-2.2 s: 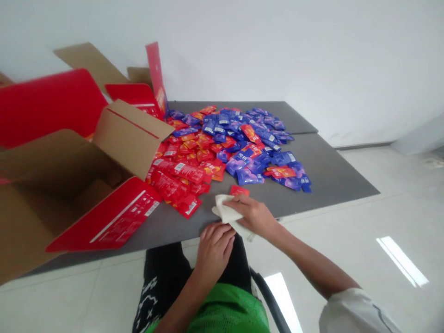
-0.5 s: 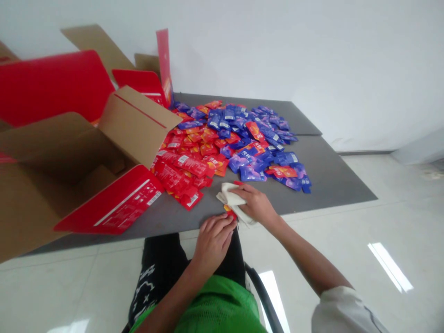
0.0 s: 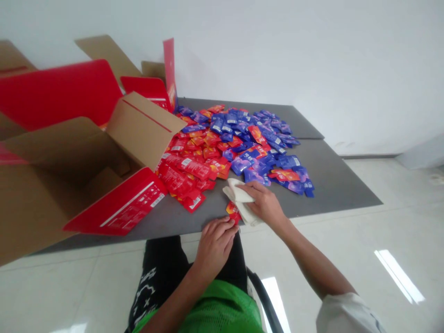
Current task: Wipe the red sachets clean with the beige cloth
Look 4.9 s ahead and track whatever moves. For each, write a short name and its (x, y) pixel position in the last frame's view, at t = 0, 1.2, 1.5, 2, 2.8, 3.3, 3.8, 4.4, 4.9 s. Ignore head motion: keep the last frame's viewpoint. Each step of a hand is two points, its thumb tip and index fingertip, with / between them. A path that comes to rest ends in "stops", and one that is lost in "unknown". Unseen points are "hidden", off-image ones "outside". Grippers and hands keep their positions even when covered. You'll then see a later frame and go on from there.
beige cloth: (240, 199) (274, 204) (273, 204) (271, 204) (270, 206) (270, 207) (271, 214) stops
red sachet: (234, 211) (242, 203) (240, 205) (183, 182) stops
left hand: (233, 234)/(240, 227) (242, 222)/(244, 213) (229, 204)/(230, 212) (184, 179)/(184, 181) (192, 188)/(190, 186) (214, 221)/(209, 211) (237, 179)/(235, 175) (230, 168)/(224, 164) (229, 160)/(228, 164)
right hand: (247, 200)/(234, 188) (276, 197)/(276, 193) (274, 197)/(276, 193) (272, 197)/(275, 192) (272, 197)/(273, 193) (271, 199)/(270, 195) (271, 207)/(267, 205) stops

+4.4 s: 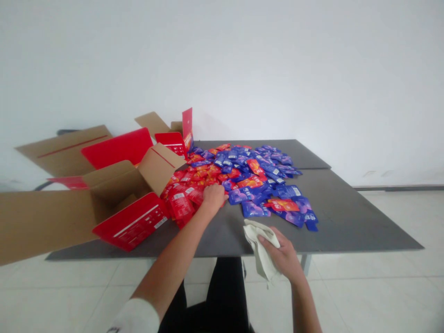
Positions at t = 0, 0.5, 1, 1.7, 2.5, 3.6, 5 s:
beige cloth: (262, 246) (262, 246) (263, 247) (267, 252) (264, 244) (233, 229) (237, 226)
red sachet: (221, 195) (220, 198) (229, 203) (230, 238) (230, 235) (222, 237) (224, 234)
left hand: (227, 197)/(222, 193) (224, 189)/(224, 193) (227, 194)/(232, 194) (235, 213)/(232, 206) (232, 262)/(238, 256) (219, 260)/(227, 252) (220, 261)/(227, 253)
right hand: (260, 237)/(257, 237) (260, 236)/(257, 235) (261, 239)/(260, 238) (264, 244)/(262, 242) (261, 236)/(262, 235) (239, 230)/(229, 216) (242, 228)/(231, 214)

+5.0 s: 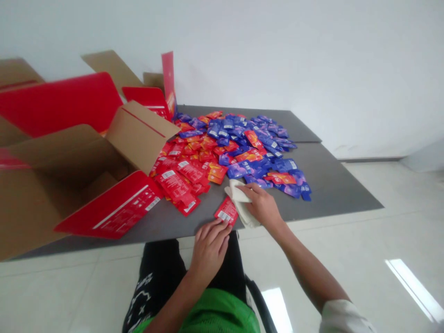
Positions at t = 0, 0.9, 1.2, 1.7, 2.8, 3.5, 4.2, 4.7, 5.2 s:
beige cloth: (241, 201) (241, 201) (237, 204) (243, 199) (224, 221) (242, 197) (225, 219) (226, 217) (230, 211)
red sachet: (228, 210) (228, 210) (227, 211) (229, 208) (232, 203) (228, 207) (232, 201) (232, 200) (229, 204)
right hand: (246, 202)/(234, 190) (245, 203)/(234, 190) (242, 204)/(232, 193) (245, 200)/(234, 189) (233, 214)/(221, 203) (245, 199)/(234, 186) (235, 216)/(223, 204) (233, 213)/(223, 202) (236, 210)/(225, 198)

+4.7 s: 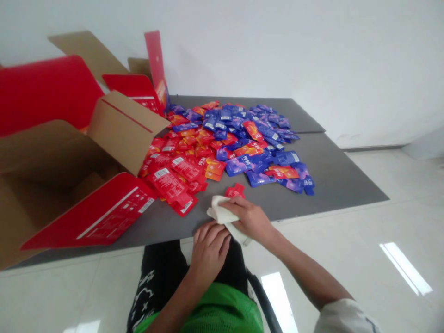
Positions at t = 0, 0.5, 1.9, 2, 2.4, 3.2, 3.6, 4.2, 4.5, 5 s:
beige cloth: (225, 216) (230, 210) (229, 209) (238, 197) (240, 199) (225, 218) (226, 219) (232, 205) (227, 212) (241, 194)
red sachet: (232, 198) (228, 203) (228, 204) (227, 208) (227, 208) (231, 200) (231, 199) (226, 210) (232, 198) (227, 206)
right hand: (233, 212)/(221, 201) (236, 208)/(224, 197) (235, 207)/(223, 196) (241, 196)/(231, 185) (244, 200)/(233, 189) (232, 214)/(221, 203) (235, 213)/(222, 202) (236, 204)/(226, 194) (235, 209)/(223, 198) (244, 192)/(234, 181)

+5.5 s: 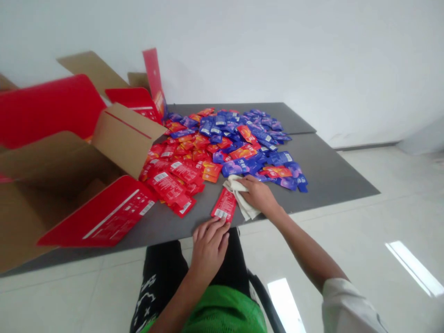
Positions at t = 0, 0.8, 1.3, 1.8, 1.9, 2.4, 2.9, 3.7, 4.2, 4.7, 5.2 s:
beige cloth: (240, 194) (267, 200) (264, 201) (264, 203) stops
red sachet: (225, 204) (231, 193) (186, 184) (181, 183) (180, 183) (184, 181) stops
left hand: (226, 234)/(231, 225) (228, 198)/(229, 199) (195, 186)/(205, 174) (191, 194)/(200, 198) (185, 190)/(194, 194) (172, 196)/(186, 198) (172, 203)/(188, 193) (218, 183)/(219, 173) (216, 177)/(216, 172) (219, 179)/(221, 167) (219, 179)/(220, 177)
right hand: (241, 192)/(233, 183) (266, 195)/(265, 191) (263, 196)/(263, 192) stops

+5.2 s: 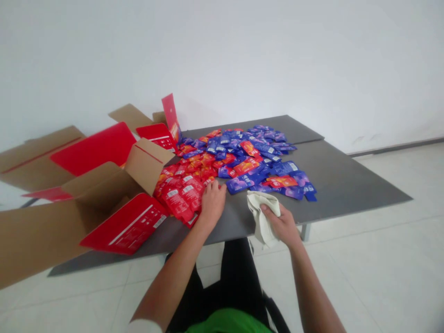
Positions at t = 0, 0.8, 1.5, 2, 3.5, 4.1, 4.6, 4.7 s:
beige cloth: (263, 215) (264, 215) (265, 216) (244, 213) (225, 235) (235, 214) stops
red sachet: (213, 185) (228, 197) (231, 222) (228, 220) (231, 213) (224, 225) stops
left hand: (223, 192)/(224, 190) (220, 212)/(234, 195) (231, 246)/(235, 232) (227, 244)/(235, 236) (221, 244)/(230, 242) stops
right hand: (262, 207)/(260, 201) (263, 207)/(261, 204) (262, 209)/(261, 205) (245, 210)/(240, 203) (231, 231)/(219, 219) (238, 213)/(230, 203) (241, 208)/(234, 199) (240, 212)/(231, 201)

